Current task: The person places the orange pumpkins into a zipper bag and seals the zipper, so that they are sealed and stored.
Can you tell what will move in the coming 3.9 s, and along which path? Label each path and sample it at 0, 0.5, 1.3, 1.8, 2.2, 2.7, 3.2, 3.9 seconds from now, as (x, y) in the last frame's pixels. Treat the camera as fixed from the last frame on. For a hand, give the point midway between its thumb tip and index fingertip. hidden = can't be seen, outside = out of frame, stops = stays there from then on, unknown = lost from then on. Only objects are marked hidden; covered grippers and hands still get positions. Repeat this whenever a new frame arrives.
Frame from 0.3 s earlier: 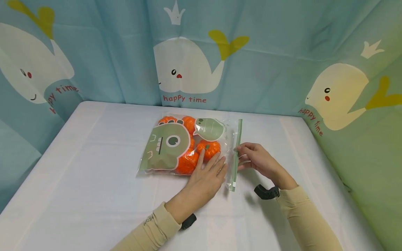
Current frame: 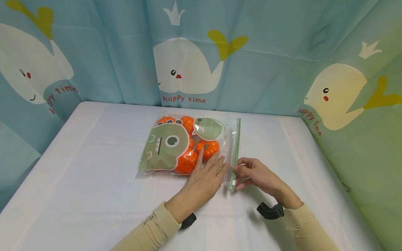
left hand: (223, 172) (225, 174) (228, 177) (228, 178) (227, 179) (227, 182) (227, 184) (227, 186)
right hand: (235, 171) (233, 187) (232, 186) (232, 180) (232, 174) (233, 166) (234, 159) (237, 151)

